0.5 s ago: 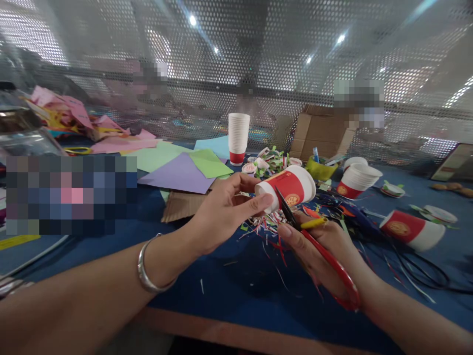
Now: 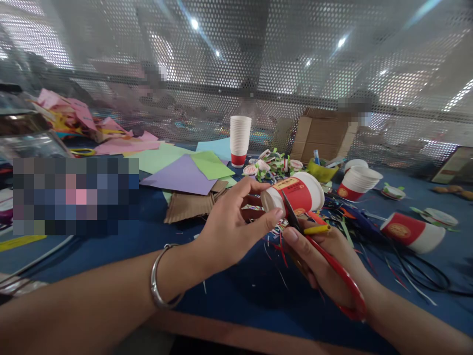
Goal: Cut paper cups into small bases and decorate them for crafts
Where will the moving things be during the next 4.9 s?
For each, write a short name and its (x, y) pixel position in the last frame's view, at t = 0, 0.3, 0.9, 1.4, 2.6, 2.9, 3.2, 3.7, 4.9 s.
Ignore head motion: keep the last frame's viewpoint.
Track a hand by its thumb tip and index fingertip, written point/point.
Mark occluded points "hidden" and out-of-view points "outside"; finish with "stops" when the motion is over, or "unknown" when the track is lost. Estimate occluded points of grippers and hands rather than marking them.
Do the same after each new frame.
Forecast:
left hand: (286, 212)/(273, 194) (283, 216)/(275, 192) (276, 192)/(263, 188) (286, 212)/(271, 199) (285, 209)/(267, 199) (287, 221)/(273, 201) (279, 222)/(278, 204) (286, 213)/(267, 185) (286, 221)/(270, 181)

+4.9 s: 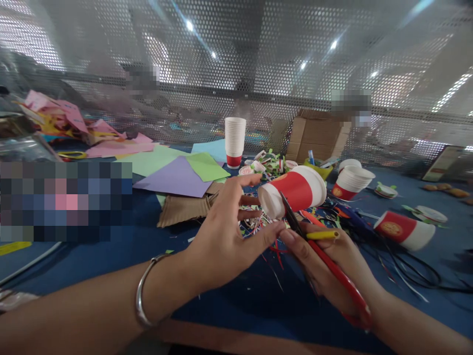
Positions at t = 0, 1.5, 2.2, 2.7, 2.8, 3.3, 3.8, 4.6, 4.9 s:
scissors with red and yellow handles: hidden (310, 242) (305, 245) (305, 244) (304, 244) (305, 246) (303, 244) stops
left hand: (280, 223)/(263, 183) (286, 216)/(269, 198) (276, 229)/(272, 199) (276, 226)/(272, 200) (276, 227)/(274, 201) (267, 221)/(274, 199) (272, 218)/(272, 194) (274, 206)/(259, 192) (277, 211)/(263, 201)

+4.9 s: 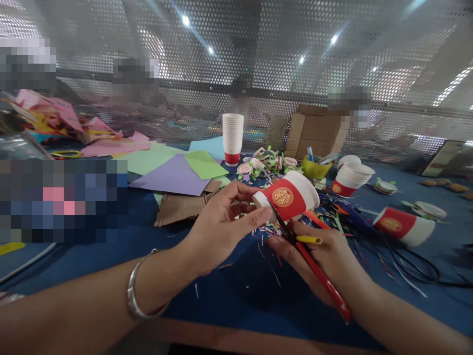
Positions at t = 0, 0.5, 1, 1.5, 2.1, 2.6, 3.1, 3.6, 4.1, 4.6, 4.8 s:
red and white paper cup: (289, 195) (290, 196) (285, 189) (286, 188) (287, 194) (291, 194) (289, 194) (289, 192) (288, 196) (288, 201) (287, 208)
left hand: (275, 209)/(261, 199) (274, 208)/(259, 198) (271, 203)/(254, 193) (272, 204)/(254, 191) (278, 216)/(257, 201) (273, 204)/(256, 193) (271, 204)/(259, 199) (272, 202)/(259, 187) (277, 211)/(266, 191) (275, 210)/(262, 192) (275, 212)/(262, 191)
right hand: (272, 237)/(275, 243) (272, 235)/(281, 251) (269, 237)/(285, 249) (270, 237)/(285, 241) (273, 238)/(282, 240) (278, 234)/(289, 249) (279, 231)/(290, 244) (280, 231)/(292, 243) (278, 232)/(288, 242) stops

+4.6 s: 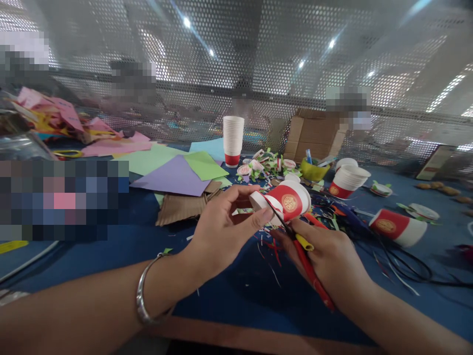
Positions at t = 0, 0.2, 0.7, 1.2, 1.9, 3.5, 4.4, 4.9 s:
red and white paper cup: (287, 201) (286, 208) (271, 241) stops
white paper cup base: (259, 203) (259, 204) (261, 206) (263, 207) (260, 206) (267, 211) (269, 214) (274, 224)
scissors with red and yellow handles: (296, 241) (295, 238) (295, 240) (298, 240) (299, 239) (311, 224) (302, 234) (304, 232)
left hand: (275, 210)/(263, 193) (275, 212)/(262, 191) (276, 215)/(264, 194) (278, 217)/(265, 194) (274, 219)/(265, 189) (261, 210)/(262, 192) (261, 222)/(262, 194) (267, 231)/(265, 204)
right hand: (279, 231)/(288, 241) (280, 230)/(287, 239) (281, 231)/(283, 238) (285, 233)/(288, 246) (279, 234)/(287, 246) (282, 234)/(302, 233) (271, 263)/(283, 224) (277, 246)/(287, 226)

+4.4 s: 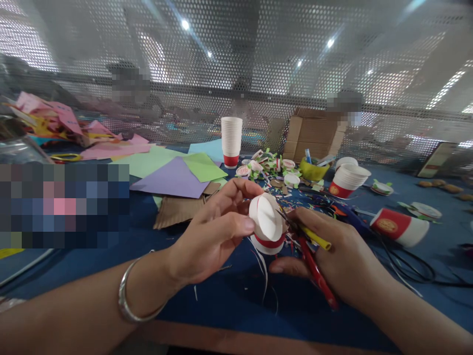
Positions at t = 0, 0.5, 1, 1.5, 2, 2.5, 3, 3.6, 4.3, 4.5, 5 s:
white paper cup base: (266, 217) (271, 227) (270, 220) (271, 226) (269, 226) (272, 214) (281, 227) (279, 224) (279, 222) (280, 222) (261, 207)
scissors with red and yellow handles: (301, 236) (303, 234) (304, 236) (305, 237) (306, 239) (311, 233) (311, 235) (311, 237) (311, 236) (316, 234) (322, 222)
left hand: (258, 225)/(259, 196) (264, 235)/(262, 206) (256, 221)/(263, 204) (257, 216)/(262, 212) (255, 212)/(272, 214) (267, 216)/(272, 205) (284, 237)/(277, 216) (274, 227)/(283, 218) (269, 216)/(295, 227) (266, 209)/(298, 223) (250, 183)/(283, 212)
right hand: (270, 266)/(282, 226) (276, 248)/(287, 228) (289, 236)/(297, 236) unknown

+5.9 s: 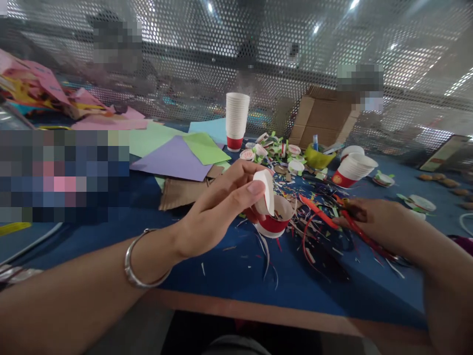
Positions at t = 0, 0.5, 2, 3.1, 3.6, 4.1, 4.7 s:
red and white paper cup: (274, 218) (274, 218) (282, 190) hidden (347, 164) stops
white paper cup base: (265, 191) (259, 185) (252, 174) (251, 182) (233, 199) (229, 203) (242, 201)
scissors with red and yellow handles: (350, 218) (348, 232) stops
left hand: (262, 178)/(273, 181) (257, 172)/(268, 175) (252, 165)/(258, 166) (244, 173)/(256, 170) (242, 187)/(241, 193) (230, 198)/(229, 199) (240, 190)/(241, 191)
right hand: (336, 213)/(342, 215) (353, 233)/(354, 225) (292, 194)/(301, 186) unknown

